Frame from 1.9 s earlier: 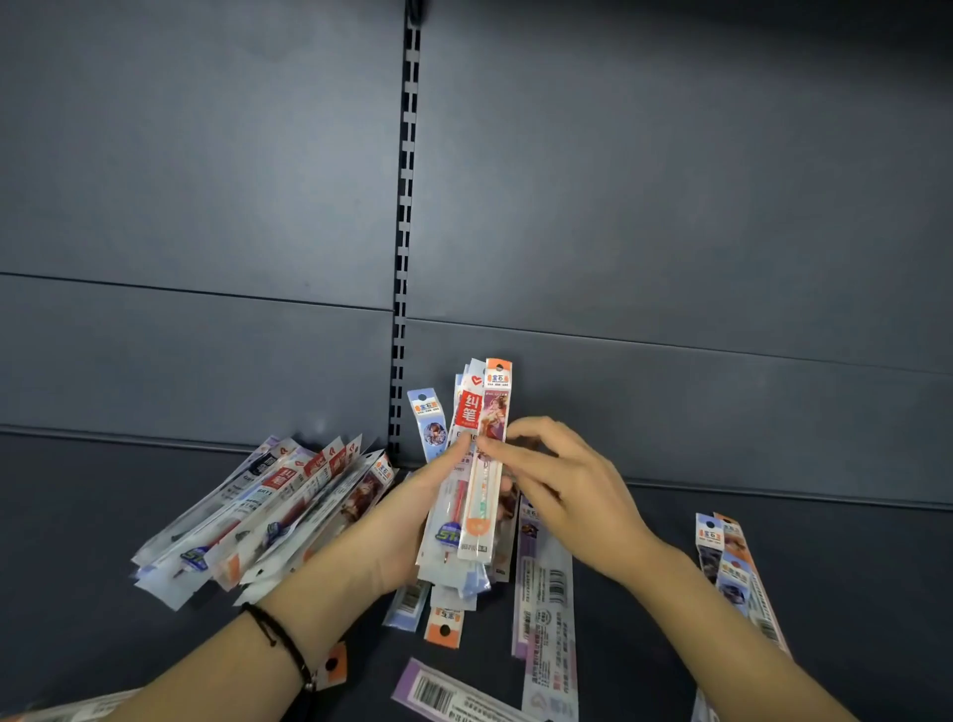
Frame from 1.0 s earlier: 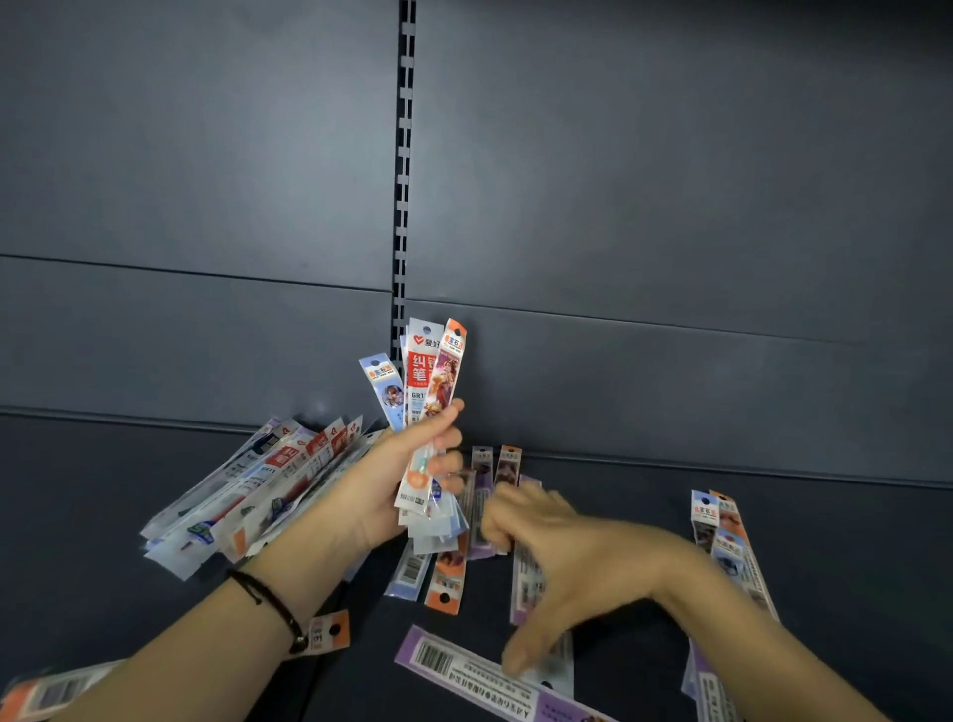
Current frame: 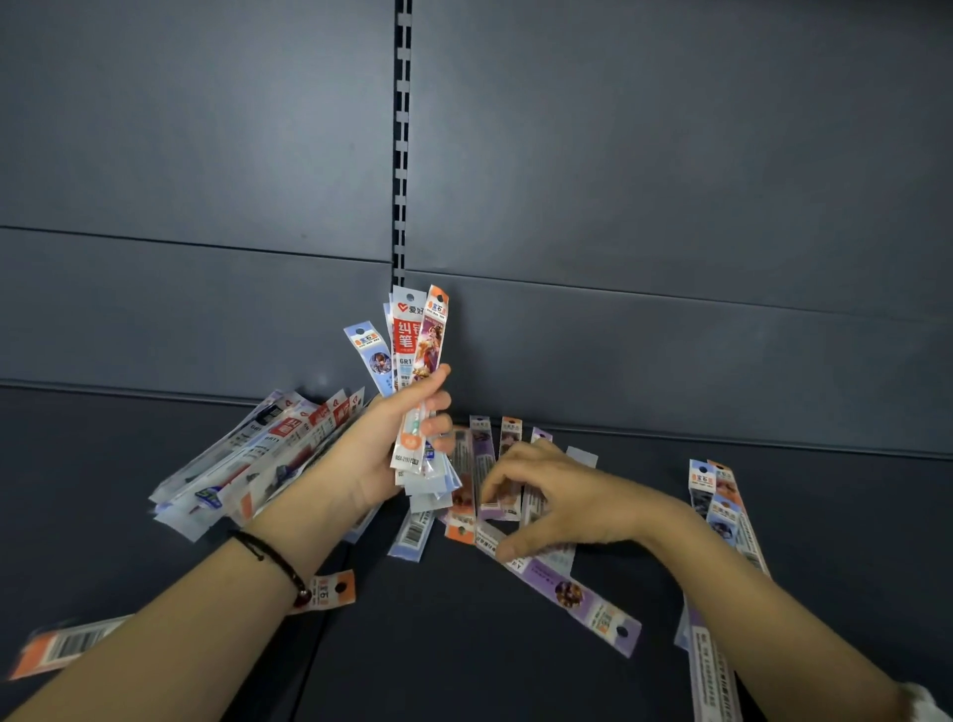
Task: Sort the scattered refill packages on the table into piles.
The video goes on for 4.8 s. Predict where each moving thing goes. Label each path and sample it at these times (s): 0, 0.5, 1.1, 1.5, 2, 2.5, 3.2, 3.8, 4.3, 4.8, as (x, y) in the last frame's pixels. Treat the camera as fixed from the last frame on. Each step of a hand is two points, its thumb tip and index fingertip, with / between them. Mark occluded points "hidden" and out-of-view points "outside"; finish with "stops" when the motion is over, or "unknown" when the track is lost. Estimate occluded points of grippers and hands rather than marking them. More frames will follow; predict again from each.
bundle of refill packages: (417, 396) (415, 396) (416, 401) (420, 401) (423, 403) (424, 405) (428, 413) (446, 419) (477, 432) (484, 435)
purple refill package: (548, 581) (550, 524) (522, 477) (512, 483) (557, 492) (562, 499) (552, 497) (546, 436) (539, 424) (512, 423)
clear white refill package: (566, 536) (548, 534) (562, 514) (543, 494) (536, 498) (546, 504) (561, 517) (522, 435) (516, 432) (478, 396)
purple refill package: (535, 484) (538, 475) (535, 488) (530, 462) (530, 456) (523, 494) (538, 503) (544, 510) stops
left hand: (451, 374)/(443, 373) (449, 372)/(438, 371) (452, 377)/(445, 378) (454, 381)/(447, 381) (461, 380)/(450, 384) (457, 384)/(450, 385) (465, 393)/(459, 392) (480, 386)/(493, 402) (504, 404)/(527, 412) (526, 434)/(535, 423)
right hand: (493, 554)/(477, 501) (507, 503)/(504, 474) (523, 460)/(516, 456) (520, 476)/(517, 454) (522, 471)/(558, 429) (524, 485)/(529, 443) (502, 480)/(517, 457) (507, 422)/(511, 411) (516, 389)/(523, 396) (508, 383)/(505, 397)

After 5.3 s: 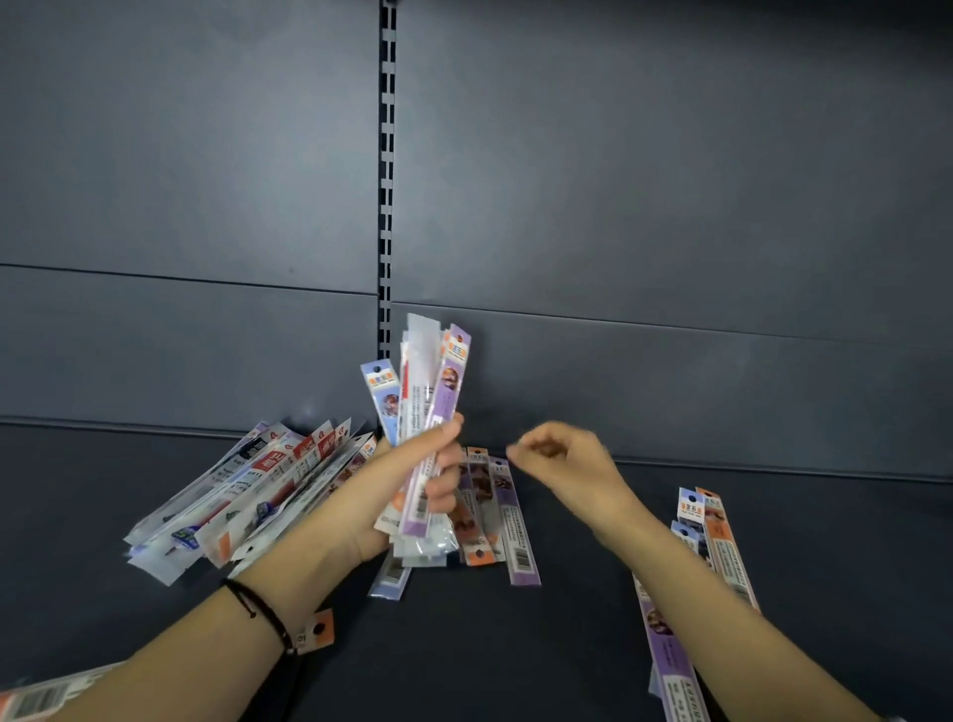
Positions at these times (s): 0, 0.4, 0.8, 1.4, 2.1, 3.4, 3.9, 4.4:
bundle of refill packages: (420, 439) (409, 436) (403, 433) (394, 433) (387, 422) (367, 418) stops
purple refill package: (436, 432) (424, 427) (418, 423) (407, 420) (400, 408) (380, 406) stops
clear white refill package: (418, 402) (404, 406) (396, 403) (385, 400) (377, 389) (357, 392) stops
purple refill package: (515, 523) (525, 517) (548, 516) (566, 515) (510, 489) (506, 497) (528, 479) (517, 489)
orange and white refill package: (490, 506) (490, 506) (490, 506) (490, 506) (490, 506) (515, 516) (509, 509) (509, 509)
left hand: (468, 432)/(466, 427) (445, 415)/(453, 414) (439, 411)/(446, 409) (439, 405)/(434, 399) (423, 393)/(422, 387) (400, 387)/(397, 391) (398, 387)/(394, 392) (396, 387)/(390, 394)
right hand: (507, 448)/(510, 453) (523, 493)/(507, 492) (547, 511)/(538, 499) (565, 514)/(560, 506) (504, 468)/(507, 463) (488, 493)/(499, 480) (524, 470)/(515, 463) (521, 474)/(508, 483)

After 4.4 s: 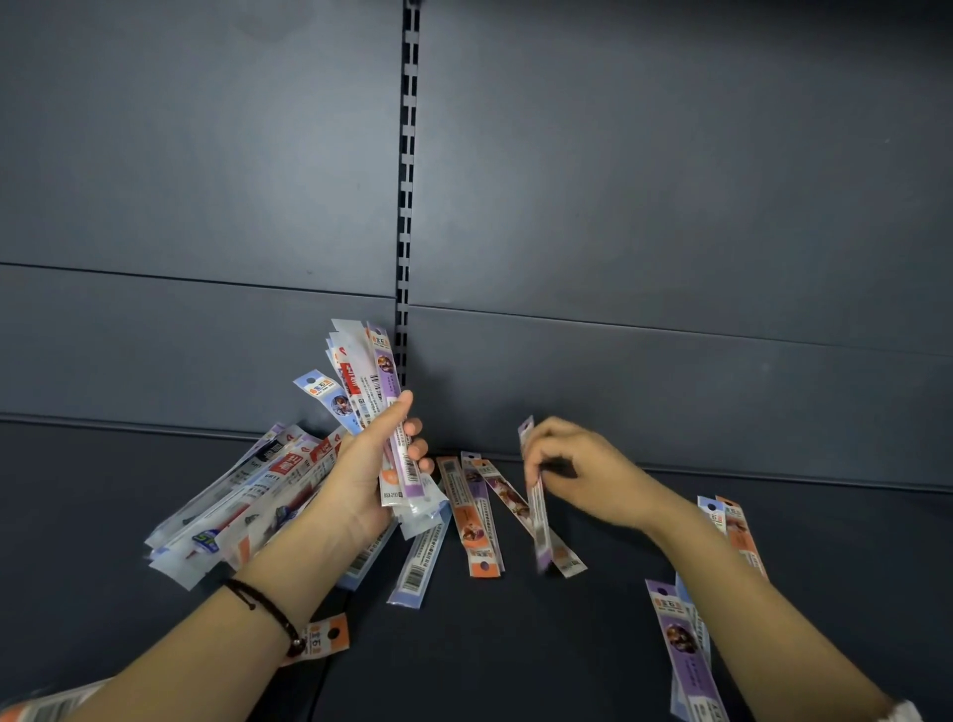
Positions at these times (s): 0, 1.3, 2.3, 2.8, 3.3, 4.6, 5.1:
bundle of refill packages: (383, 424) (383, 426) (397, 433) (409, 434) (464, 468) (505, 472) (510, 486)
purple refill package: (396, 414) (397, 414) (409, 422) (424, 425) (484, 463) hidden hidden
clear white refill package: (371, 397) (373, 396) (388, 401) (403, 407) (471, 428) hidden hidden
purple refill package: (536, 496) (563, 517) (568, 441) (551, 451) (540, 448) hidden hidden
orange and white refill package: (524, 514) (571, 520) (568, 440) (567, 432) (555, 433) hidden hidden
purple and white refill package: (484, 509) (535, 506) (562, 435) (547, 447) (535, 438) (513, 468) (522, 486)
left hand: (415, 392)/(409, 399) (418, 392)/(411, 397) (432, 403)/(428, 406) (449, 412)/(445, 411) (500, 444)/(520, 457) (533, 517)/(555, 475) (554, 528)/(553, 489)
right hand: (539, 480)/(527, 490) (515, 491)/(542, 499) (527, 426)/(535, 424) (516, 409)/(518, 450) (514, 372)/(498, 351) (454, 440)/(489, 344) (478, 431)/(494, 384)

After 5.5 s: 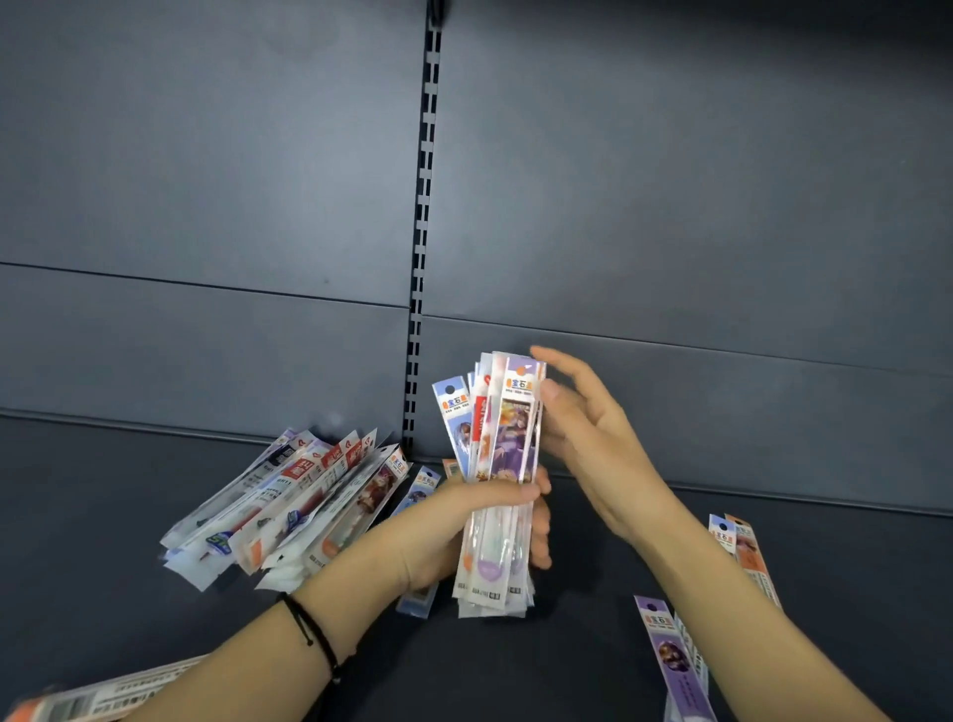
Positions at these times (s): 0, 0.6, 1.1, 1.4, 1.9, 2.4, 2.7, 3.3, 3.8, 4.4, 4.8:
bundle of refill packages: (497, 484) (258, 434) (270, 475) (276, 473) (227, 489) stops
orange refill package: (451, 470) (451, 470) (451, 470) (442, 531) (451, 517) (487, 517) (492, 507) (388, 430) (399, 466) (444, 495) (451, 503)
blue refill package: (418, 600) (418, 600) (418, 600) (418, 600) (418, 600) (418, 600) (418, 600) (418, 600) (495, 549) (499, 480) (488, 473)
left hand: (549, 501)/(555, 499) (229, 462)/(242, 417) (299, 447)/(284, 420) (315, 436)/(308, 418) (451, 499)/(462, 481) (484, 530)/(497, 474) (473, 522)/(484, 459) (393, 408)/(414, 405) (408, 438)/(434, 430) (455, 477)/(484, 461) (491, 481)/(502, 459)
right hand: (538, 385)/(525, 351) (422, 518)/(408, 467) (434, 528)/(421, 482) (443, 530)/(436, 492) (477, 567)/(495, 540) (498, 517)/(506, 502) (518, 526)/(526, 516) (476, 486)/(468, 467) (487, 526)/(506, 501) (494, 463)/(505, 463) (478, 445)/(499, 463)

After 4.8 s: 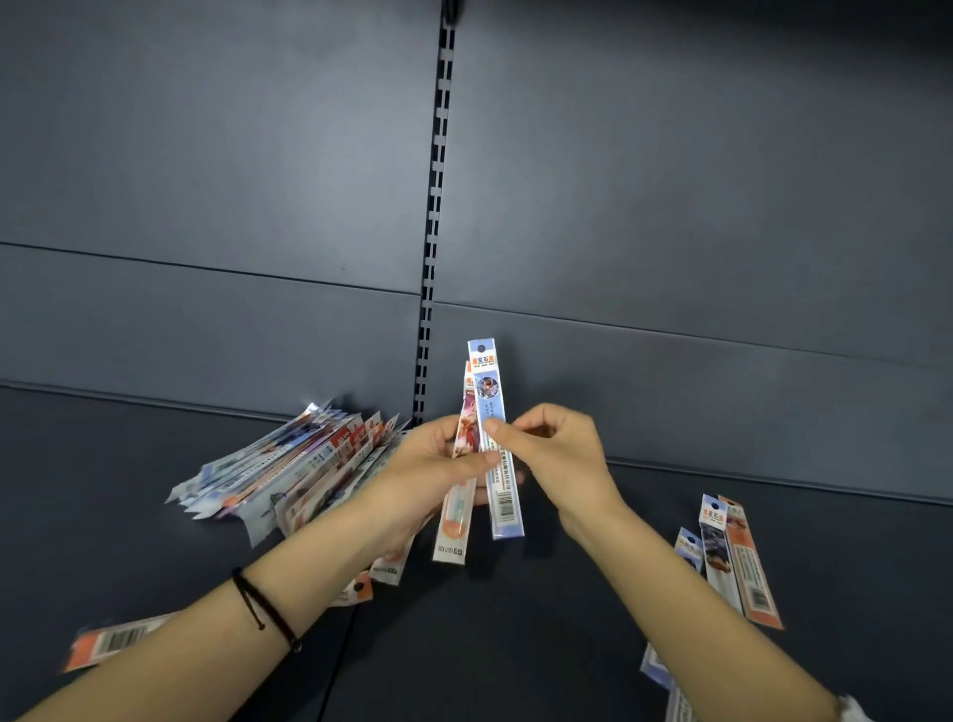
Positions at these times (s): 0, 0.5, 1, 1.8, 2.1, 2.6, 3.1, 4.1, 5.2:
orange refill package: (462, 464) (278, 457) (293, 482) (473, 490) (558, 478) (565, 493) (555, 493) (568, 495) (557, 501)
blue refill package: (494, 438) (280, 438) (288, 461) (481, 445) (568, 435) (593, 474) (572, 474) (580, 475) (577, 465)
orange refill package: (161, 628) (161, 628) (194, 592) (487, 461) (597, 453) (609, 500) (601, 494) (606, 489) (605, 501)
blue and white refill package: (719, 557) (719, 557) (719, 557) (719, 557) (719, 557) (688, 564) (634, 535) (606, 488) (599, 497)
orange refill package: (750, 563) (750, 563) (750, 563) (750, 563) (750, 563) (750, 563) (750, 563) (750, 563) (692, 523)
left hand: (497, 456)/(507, 436) (312, 440)/(327, 427) (323, 462)/(357, 445) (513, 453)/(526, 446) (590, 443)/(596, 423) (587, 458)/(602, 457) (579, 465)/(593, 462) (589, 463)/(611, 461) (586, 469)/(602, 469)
right hand: (485, 422)/(504, 440) (336, 534)/(347, 534) (359, 562)/(361, 547) (520, 399)/(530, 370) (637, 414)/(633, 412) (660, 511)/(667, 521) (596, 512)/(641, 523) (595, 456)/(580, 445) (645, 493)/(658, 485)

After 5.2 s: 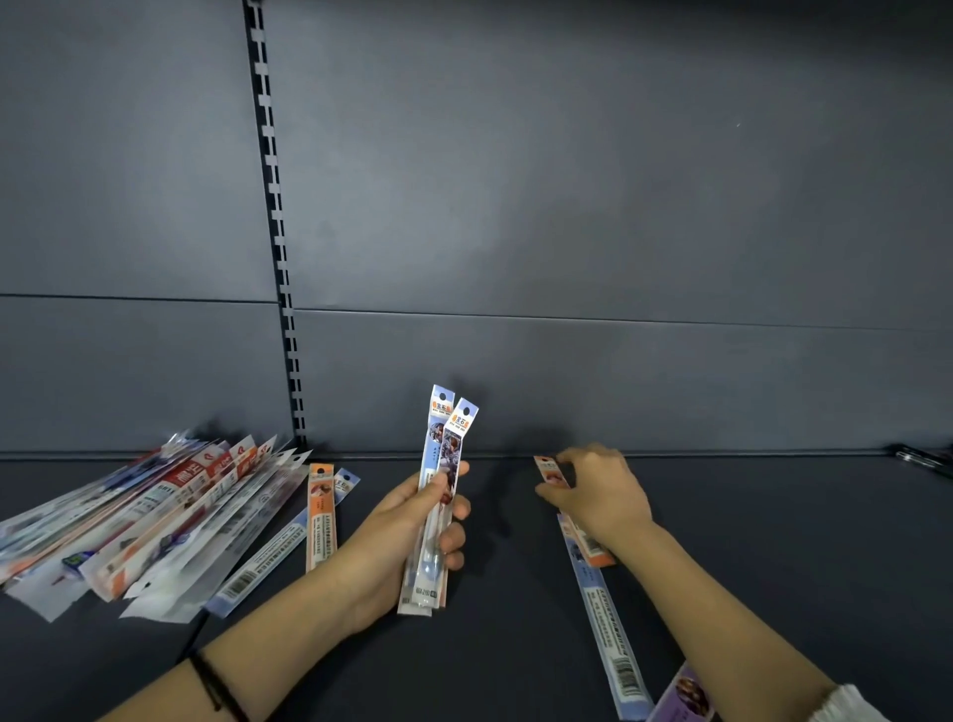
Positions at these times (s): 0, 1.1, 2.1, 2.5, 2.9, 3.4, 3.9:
orange refill package: (424, 509) (487, 494) (447, 468) (448, 472) (439, 467) (472, 488) (460, 495)
blue refill package: (432, 469) (482, 456) (432, 440) (436, 440) (424, 439) (464, 453) (453, 472)
orange refill package: (436, 509) (496, 494) (452, 465) (452, 470) (444, 464) (476, 485) (465, 491)
blue and white refill package: (444, 503) (495, 492) (456, 476) (460, 486) (449, 480) (485, 508) (509, 537)
orange refill package: (573, 511) (513, 467) (448, 459) (450, 468) (440, 468) (478, 489) (485, 503)
blue refill package: (605, 618) (605, 618) (572, 639) (526, 597) (553, 530) (515, 501) (491, 525)
left hand: (453, 471)/(478, 467) (500, 446)/(528, 457) (455, 428)/(477, 429) (463, 435)/(490, 435) (455, 440)/(472, 439) (491, 455)/(516, 453) (484, 463)/(508, 460)
right hand: (539, 484)/(556, 473) (500, 425)/(490, 444) (512, 564)/(546, 539) (493, 526)/(529, 524) (514, 480)/(516, 477) (514, 433)/(524, 437) (574, 561)/(563, 544)

